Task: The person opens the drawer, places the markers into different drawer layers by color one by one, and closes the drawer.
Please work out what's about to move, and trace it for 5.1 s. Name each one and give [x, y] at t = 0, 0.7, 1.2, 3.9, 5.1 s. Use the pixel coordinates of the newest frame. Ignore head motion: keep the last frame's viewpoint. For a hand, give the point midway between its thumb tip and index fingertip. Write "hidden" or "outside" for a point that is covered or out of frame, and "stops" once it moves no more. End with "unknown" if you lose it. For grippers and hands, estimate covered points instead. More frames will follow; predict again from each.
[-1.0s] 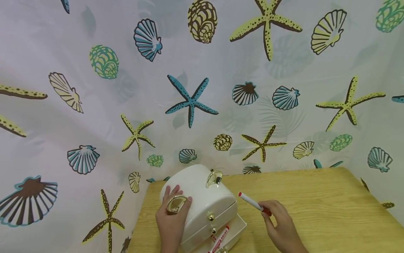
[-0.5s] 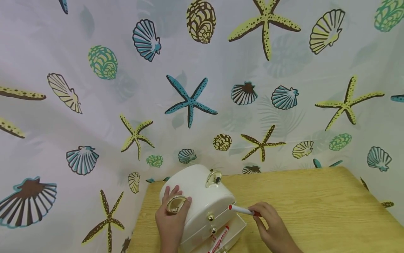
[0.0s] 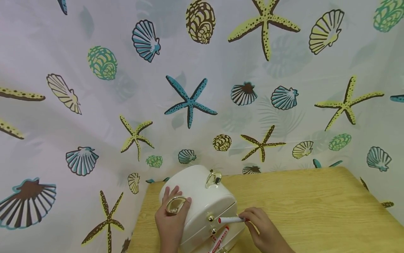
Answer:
white marker with red cap: [233, 220] [221, 232] [215, 240] [213, 240] hidden
white drawer with gold knob: [226, 239] [226, 239] [226, 239] hidden [215, 239]
right hand: [241, 215] [230, 222] [230, 224] unknown

